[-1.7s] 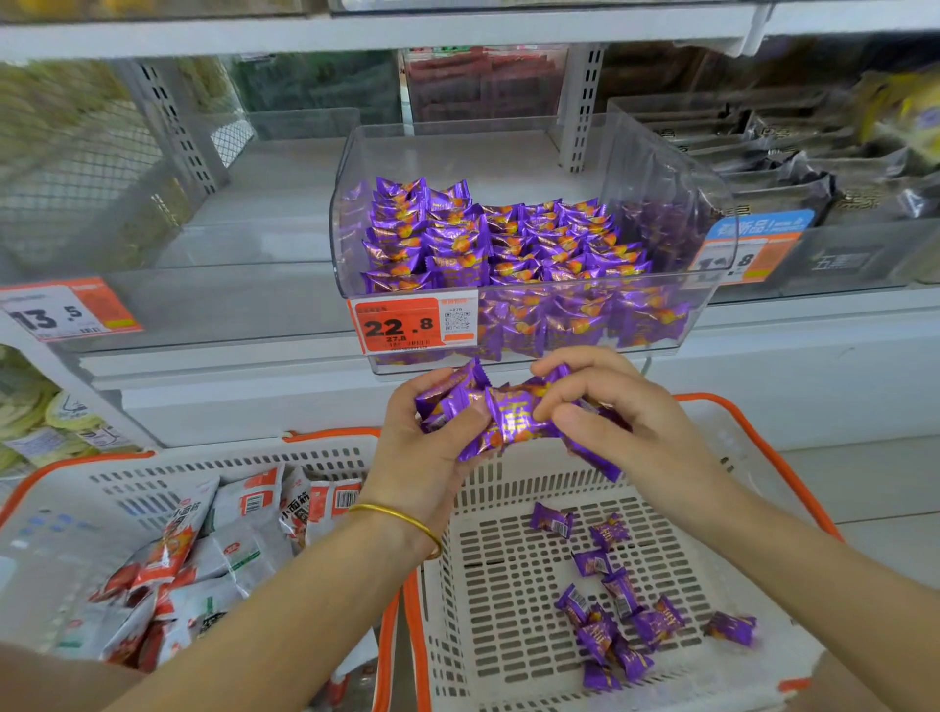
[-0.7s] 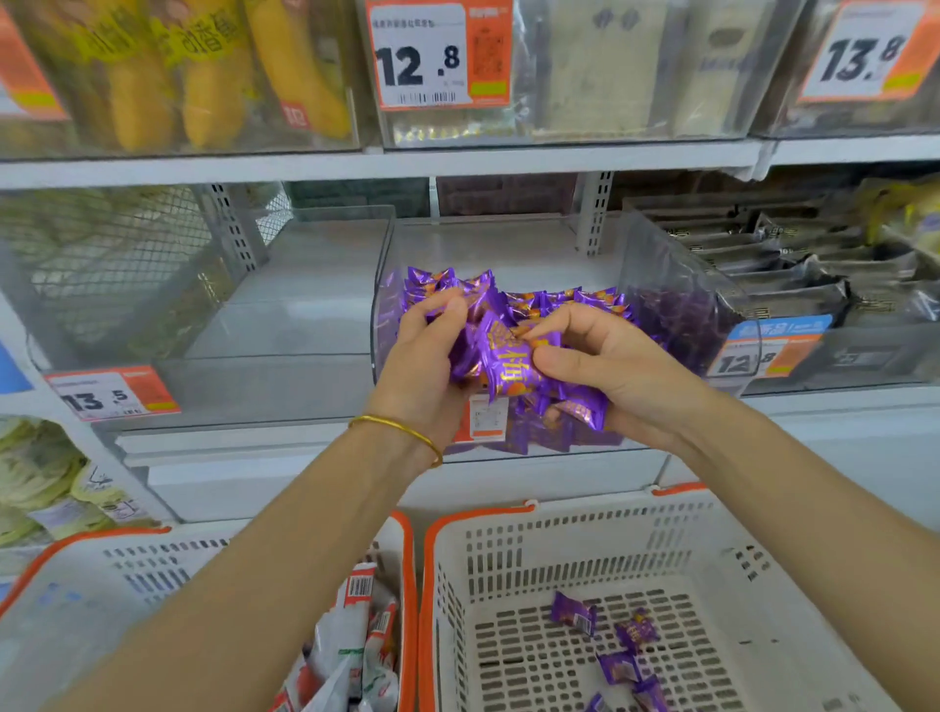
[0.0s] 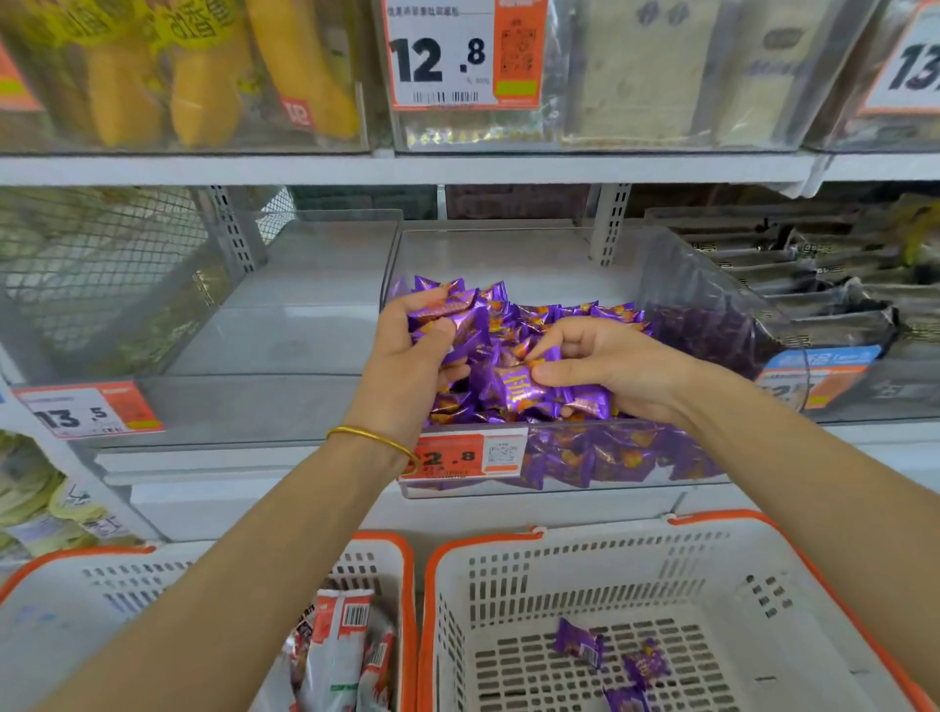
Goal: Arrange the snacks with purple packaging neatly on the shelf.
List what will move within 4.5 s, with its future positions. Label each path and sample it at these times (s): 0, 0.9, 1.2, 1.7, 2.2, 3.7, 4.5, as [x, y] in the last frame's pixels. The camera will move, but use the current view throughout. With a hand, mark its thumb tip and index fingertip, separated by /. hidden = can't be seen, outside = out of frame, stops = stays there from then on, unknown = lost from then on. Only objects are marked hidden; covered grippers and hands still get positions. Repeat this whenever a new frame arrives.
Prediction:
bunch of purple snack packets: [492, 360] [462, 338] [462, 342] [502, 349] [532, 332] [583, 279] [519, 301]
left hand: [446, 317]/[451, 293] [449, 325]/[450, 299] [449, 330]/[454, 303] [488, 334]/[501, 304] [508, 291]/[541, 301] [592, 298]/[559, 226] [504, 310]/[496, 293]
right hand: [531, 381]/[533, 365] [542, 426]/[526, 394] [523, 419]/[518, 391] [587, 356]/[582, 289] [649, 340]/[630, 295] [596, 277]/[606, 263] [532, 302]/[533, 287]

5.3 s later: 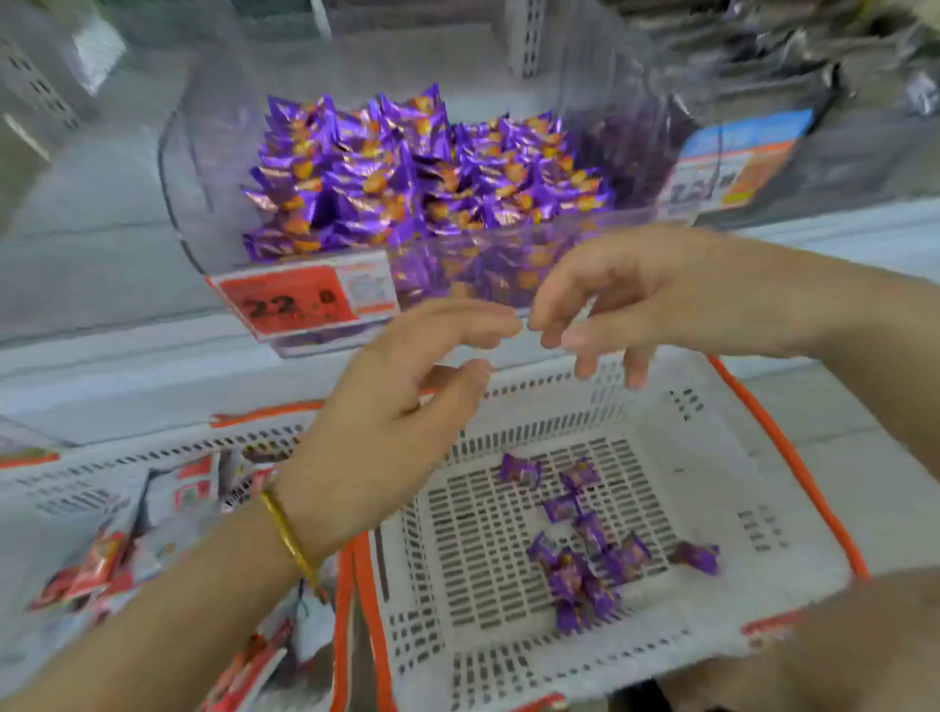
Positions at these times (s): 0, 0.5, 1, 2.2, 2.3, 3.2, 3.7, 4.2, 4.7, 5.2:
purple snack packet: [561, 508] [540, 483] [533, 475] [457, 482] [459, 481] [475, 477] [470, 489] [451, 490] [413, 464] [372, 445]
purple snack packet: [590, 531] hidden hidden [518, 453] [516, 452] [491, 477] [483, 490] [464, 487] [425, 455] [381, 444]
purple snack packet: [520, 470] [520, 470] [520, 470] [520, 470] [520, 470] [520, 470] [520, 470] [515, 476] [458, 450] [454, 451]
purple snack packet: [580, 476] [580, 476] [580, 476] [580, 476] [580, 476] [568, 490] [560, 498] [533, 493] [482, 483] [512, 424]
left hand: [493, 356]/[532, 322] [497, 526]/[513, 516] [508, 489]/[502, 484] [443, 476]/[440, 463] [446, 470]/[454, 468] [482, 478]/[482, 466] [480, 493]/[478, 480] [463, 492]/[460, 487] [427, 412]/[437, 421] [423, 483]/[401, 397]
right hand: [550, 337]/[530, 325] [593, 544]/[537, 490] [530, 509]/[510, 456] [524, 428]/[512, 429] [522, 428]/[510, 430] [563, 458]/[562, 442] [553, 498]/[566, 484] [510, 490]/[520, 478] [488, 468]/[481, 476] [473, 434]/[452, 417]

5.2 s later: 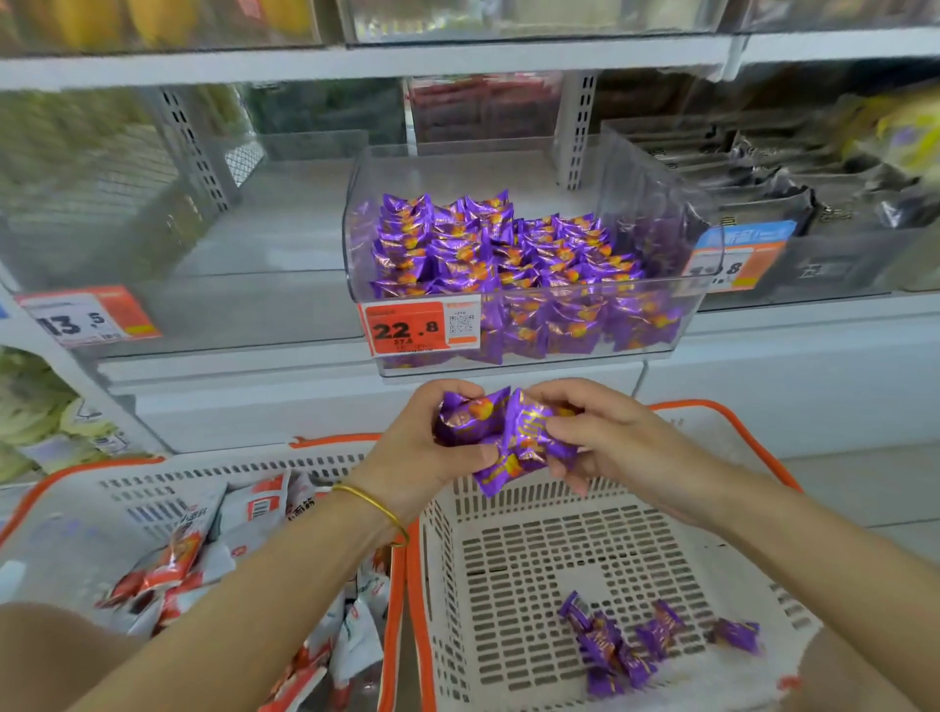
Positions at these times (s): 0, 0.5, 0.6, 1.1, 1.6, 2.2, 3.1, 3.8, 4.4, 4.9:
purple snack packet: [470, 417] [490, 378] [498, 305] [525, 207] hidden hidden hidden hidden hidden hidden
purple snack packet: [477, 415] [495, 376] [504, 302] [529, 207] hidden hidden hidden hidden hidden hidden
purple snack packet: [523, 437] [522, 424] [551, 346] [554, 219] [524, 232] [512, 243] hidden hidden hidden hidden
purple snack packet: [558, 445] [569, 425] [601, 341] [585, 196] hidden hidden hidden hidden hidden hidden
purple snack packet: [736, 634] [736, 634] [736, 634] [736, 634] [736, 634] [736, 634] [736, 634] hidden hidden [512, 587]
purple snack packet: [660, 627] [660, 627] [660, 627] [660, 627] [660, 627] [660, 627] [660, 627] [660, 627] [658, 629] [550, 572]
left hand: [497, 460]/[483, 397] [513, 408]/[500, 361] [498, 325]/[504, 288] [522, 220]/[521, 201] [500, 218]/[499, 214] [480, 215]/[490, 209] [530, 269]/[557, 254] [549, 585]/[560, 580] [561, 595]/[569, 593] [534, 554]/[528, 556]
right hand: [538, 425]/[524, 410] [549, 437]/[543, 407] [582, 394]/[579, 338] [554, 230]/[569, 201] [523, 245]/[535, 219] [506, 251]/[494, 225] [596, 256]/[596, 233] [704, 634]/[684, 609] [657, 659]/[661, 626] [574, 593]/[561, 555]

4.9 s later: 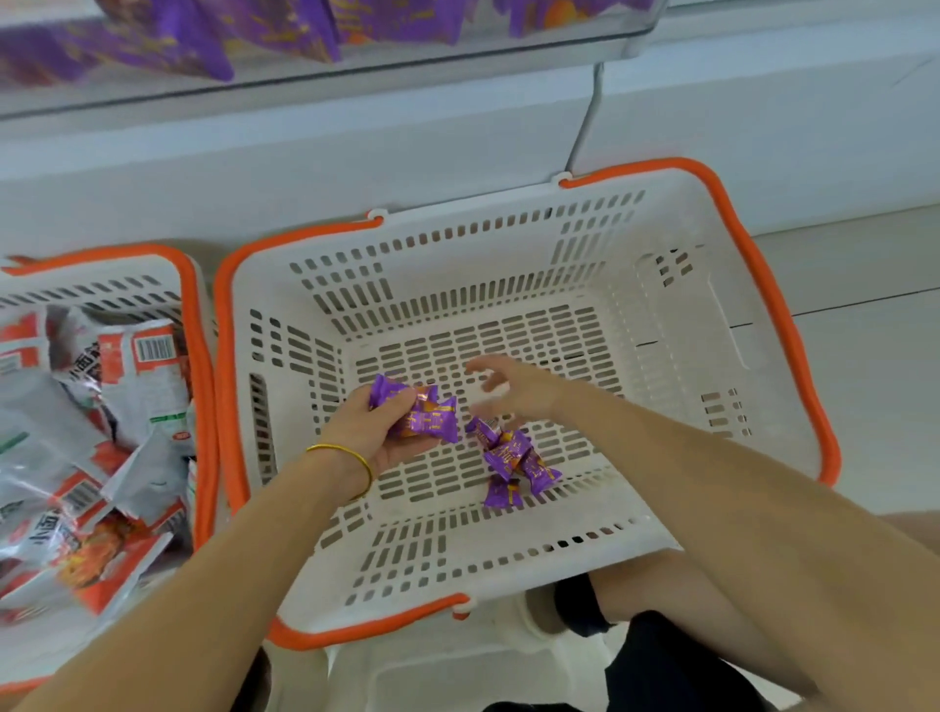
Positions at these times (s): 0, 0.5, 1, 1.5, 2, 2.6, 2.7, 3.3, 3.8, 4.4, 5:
purple snack packet: [411, 410] [364, 406] hidden hidden hidden hidden hidden hidden hidden hidden hidden
purple snack packet: [430, 420] [391, 413] [110, 357] outside outside outside outside hidden hidden hidden hidden
purple snack packet: [482, 432] [487, 419] [159, 275] [115, 248] outside hidden hidden hidden hidden hidden hidden
purple snack packet: [505, 457] [458, 441] hidden [34, 203] hidden hidden hidden outside outside hidden hidden
left hand: [416, 393]/[413, 392] [375, 393]/[382, 385] [156, 250]/[206, 272] outside/[47, 166] outside outside outside outside outside outside outside
right hand: [473, 423]/[465, 376] [479, 437]/[481, 414] [216, 345]/[126, 256] [303, 269]/[130, 138] [159, 263]/[99, 144] outside outside outside outside outside outside

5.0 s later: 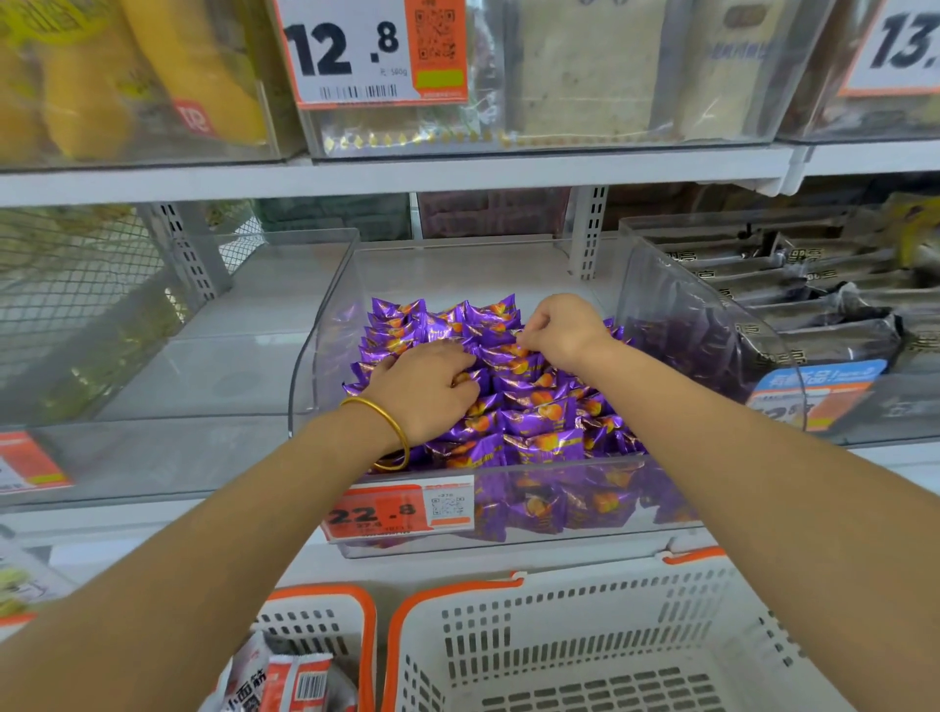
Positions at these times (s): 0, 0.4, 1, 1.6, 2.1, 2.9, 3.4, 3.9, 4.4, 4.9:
small bunch of purple snack packets: outside outside outside outside outside outside [648, 443] [572, 428] [543, 422] [539, 427]
left hand: [475, 381]/[466, 373] [502, 347]/[500, 325] outside/[601, 707] outside outside outside/[578, 696] [618, 430]/[624, 410] [520, 444]/[521, 430] [514, 412]/[519, 413] [496, 391]/[513, 382]
right hand: [521, 333]/[528, 341] [519, 332]/[530, 343] outside outside outside outside/[575, 711] [628, 465]/[627, 399] [587, 437]/[566, 406] [564, 434]/[534, 424] [588, 457]/[543, 410]

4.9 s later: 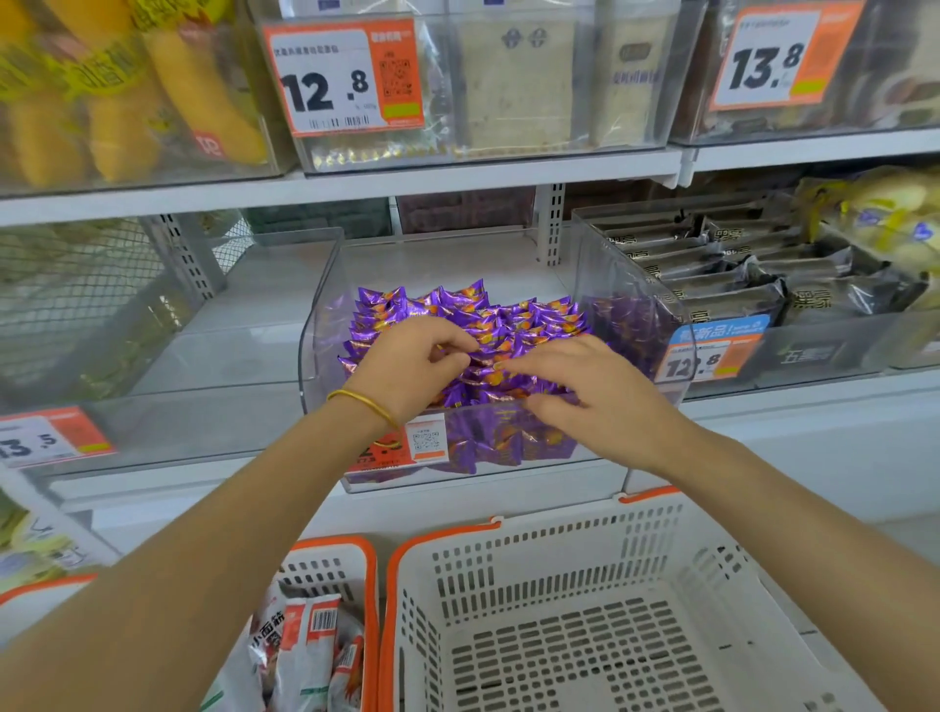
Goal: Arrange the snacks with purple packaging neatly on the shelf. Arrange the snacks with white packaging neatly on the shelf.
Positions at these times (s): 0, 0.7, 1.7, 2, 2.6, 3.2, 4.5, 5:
white basket with orange handles: [602, 624] [618, 676] [762, 536] stops
white basket of white snack packets: [242, 639] [242, 639] [242, 639] [242, 639] outside [227, 647] stops
clear bin with 22.8 price tag: [485, 357] [485, 357] [485, 357] [485, 357] [485, 357] [485, 357] [485, 316] [479, 324]
left hand: [461, 352]/[474, 345] [349, 664]/[369, 649] [363, 663]/[376, 644] outside/[224, 701] [216, 575]/[237, 552] [140, 403]/[140, 359] [296, 338]/[289, 316] [207, 381]/[212, 375]
right hand: [527, 392]/[497, 364] outside/[413, 681] [482, 631]/[493, 576] [341, 667]/[348, 608] [369, 608]/[376, 556] [185, 404]/[168, 375] [396, 356]/[411, 349] [392, 384]/[413, 375]

